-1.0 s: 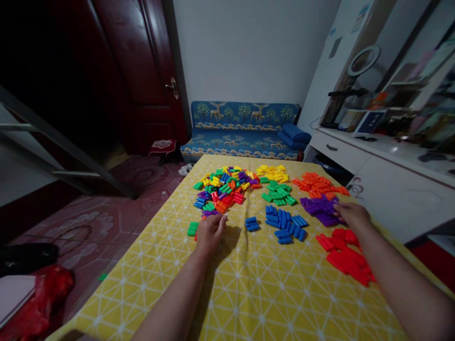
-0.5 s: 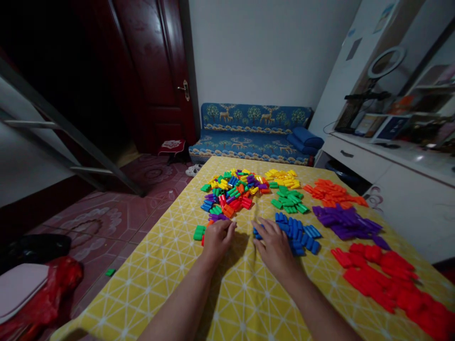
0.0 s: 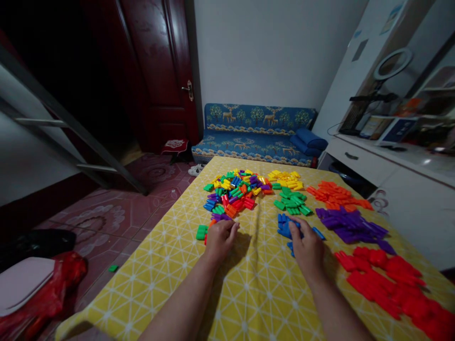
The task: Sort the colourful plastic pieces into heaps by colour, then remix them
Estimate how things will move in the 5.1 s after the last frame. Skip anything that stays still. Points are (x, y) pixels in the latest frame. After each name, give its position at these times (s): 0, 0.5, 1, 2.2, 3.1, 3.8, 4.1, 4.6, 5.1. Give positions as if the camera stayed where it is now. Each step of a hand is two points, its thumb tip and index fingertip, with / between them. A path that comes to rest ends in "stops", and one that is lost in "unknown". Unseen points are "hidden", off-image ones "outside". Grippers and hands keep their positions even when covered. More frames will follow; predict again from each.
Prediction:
bunch of mixed-colour plastic pieces: (230, 206) (230, 206) (237, 201) (224, 227) (229, 225) (228, 217) stops
green plastic piece: hidden hidden hidden hidden hidden (247, 227) (238, 215) (256, 231) hidden
left hand: (237, 224)/(238, 232) (237, 225)/(239, 231) (252, 198)/(250, 184) (218, 202)/(212, 193) (233, 245)/(232, 220) (247, 232)/(239, 239) (238, 219)/(233, 230) (251, 231)/(251, 239) (241, 228)/(246, 230)
right hand: (290, 223)/(288, 219) (270, 231)/(266, 220) (255, 234)/(255, 222) (249, 236)/(254, 217) (248, 243)/(245, 223) (253, 237)/(253, 219) (250, 240)/(247, 233) (256, 238)/(254, 224) unknown

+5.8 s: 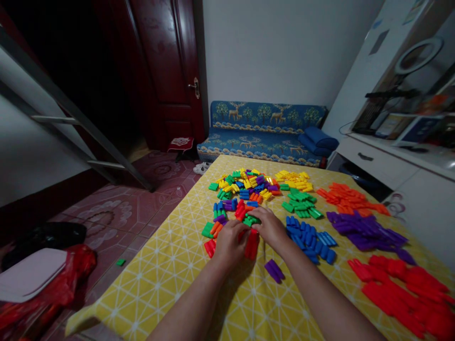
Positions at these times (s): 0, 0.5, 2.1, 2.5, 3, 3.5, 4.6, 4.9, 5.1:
green plastic piece: (251, 221) (289, 199) hidden hidden hidden hidden hidden hidden hidden
red plastic piece: (252, 246) (252, 246) (233, 225) (236, 226) (239, 227) (241, 229) (254, 229) (257, 221) (258, 222)
red plastic piece: hidden hidden (241, 234) (244, 227) (247, 224) (251, 229) (269, 222) stops
left hand: (247, 232)/(252, 232) (248, 231)/(252, 232) (236, 234)/(236, 214) (240, 236)/(240, 217) (242, 236)/(243, 217) (244, 239)/(245, 219) (258, 237)/(259, 220) (263, 229)/(259, 210) (266, 228)/(259, 211)
right hand: (255, 224)/(245, 215) (290, 198)/(289, 194) (241, 241)/(244, 220) (243, 238)/(246, 221) (250, 236)/(251, 226) (250, 235)/(253, 219) (268, 226)/(274, 220) stops

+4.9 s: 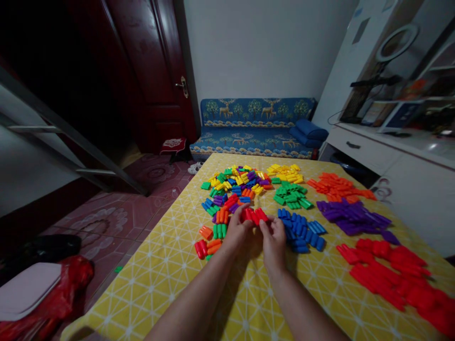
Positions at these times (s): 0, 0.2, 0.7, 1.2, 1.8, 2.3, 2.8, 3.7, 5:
red plastic piece: (248, 216) (249, 217) (249, 218) (250, 219) (250, 220) (251, 221) (266, 232) (347, 254) (347, 254)
red plastic piece: (261, 217) (262, 217) (262, 220) (262, 221) (270, 223) (405, 262) hidden hidden hidden
left hand: (255, 223)/(251, 205) (257, 222)/(250, 206) (254, 225)/(250, 207) (254, 225)/(251, 208) (255, 225)/(251, 209) (252, 229)/(253, 210) (271, 239)/(266, 216) (248, 222)/(249, 210) (271, 238)/(275, 233)
right hand: (262, 220)/(266, 218) (261, 220)/(265, 217) (260, 220)/(262, 218) (260, 220)/(262, 217) (272, 221)/(272, 217) (402, 260)/(400, 248) (270, 252)/(254, 231) (288, 238)/(286, 226) (359, 210)/(359, 203)

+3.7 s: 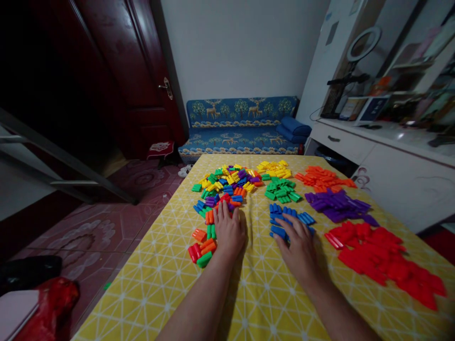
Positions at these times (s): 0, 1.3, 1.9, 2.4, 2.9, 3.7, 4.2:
orange plastic pieces: (210, 217) (210, 217) (210, 217) (225, 221) (238, 225) (254, 227) (253, 227)
left hand: (241, 220)/(241, 209) (264, 233)/(268, 228) (265, 233)/(269, 239) (238, 224)/(229, 209) (237, 231)/(239, 221) (247, 215)/(252, 217) (232, 210)/(250, 206)
right hand: (280, 232)/(277, 221) (342, 198)/(342, 192) (302, 210)/(298, 203) (254, 234)/(246, 227) (252, 236)/(244, 232) (257, 226)/(257, 222) (248, 233)/(250, 218)

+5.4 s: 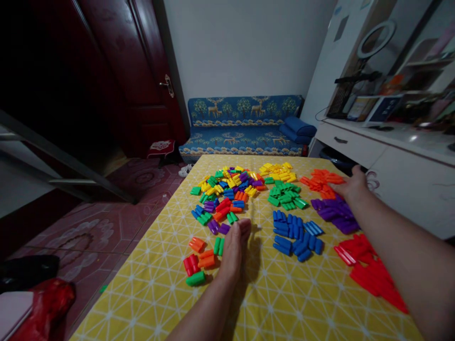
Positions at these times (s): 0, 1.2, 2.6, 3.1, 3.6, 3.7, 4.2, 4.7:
purple plastic piece: (224, 228) hidden (233, 231) (253, 238) (243, 249) (246, 247) (249, 248) hidden
purple plastic piece: (214, 226) hidden hidden hidden (219, 222) (222, 225) (247, 243) hidden
green plastic piece: (219, 246) hidden (234, 238) (235, 243) hidden hidden hidden (239, 228)
left hand: (237, 222)/(249, 222) (240, 234)/(244, 228) (226, 242)/(238, 228) (228, 229)/(236, 222) (219, 212)/(221, 208) (222, 214)/(224, 209) (246, 233)/(246, 220) (230, 245)/(230, 224)

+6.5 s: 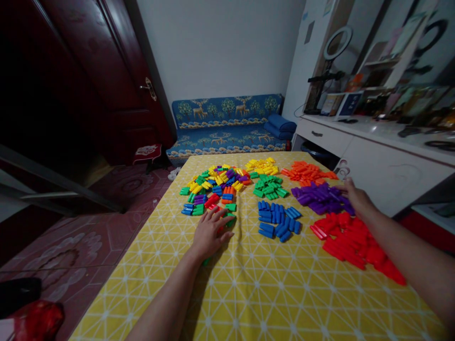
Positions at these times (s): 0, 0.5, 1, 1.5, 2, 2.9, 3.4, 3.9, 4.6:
green plastic piece: (231, 222) (231, 222) (231, 222) (231, 222) (228, 220) (231, 227) (280, 179) hidden hidden
left hand: (232, 234)/(234, 218) (232, 233)/(234, 218) (232, 233)/(234, 218) (233, 234)/(234, 218) (227, 229)/(221, 210) (222, 227)/(226, 224) (223, 226)/(226, 224) (223, 223)/(225, 222) (192, 218)/(199, 205)
right hand: (349, 176)/(331, 187) (294, 200)/(289, 190) (292, 199)/(289, 198) (263, 219)/(259, 212) (225, 228)/(223, 213) (233, 235)/(228, 223) (278, 176)/(272, 178) unknown

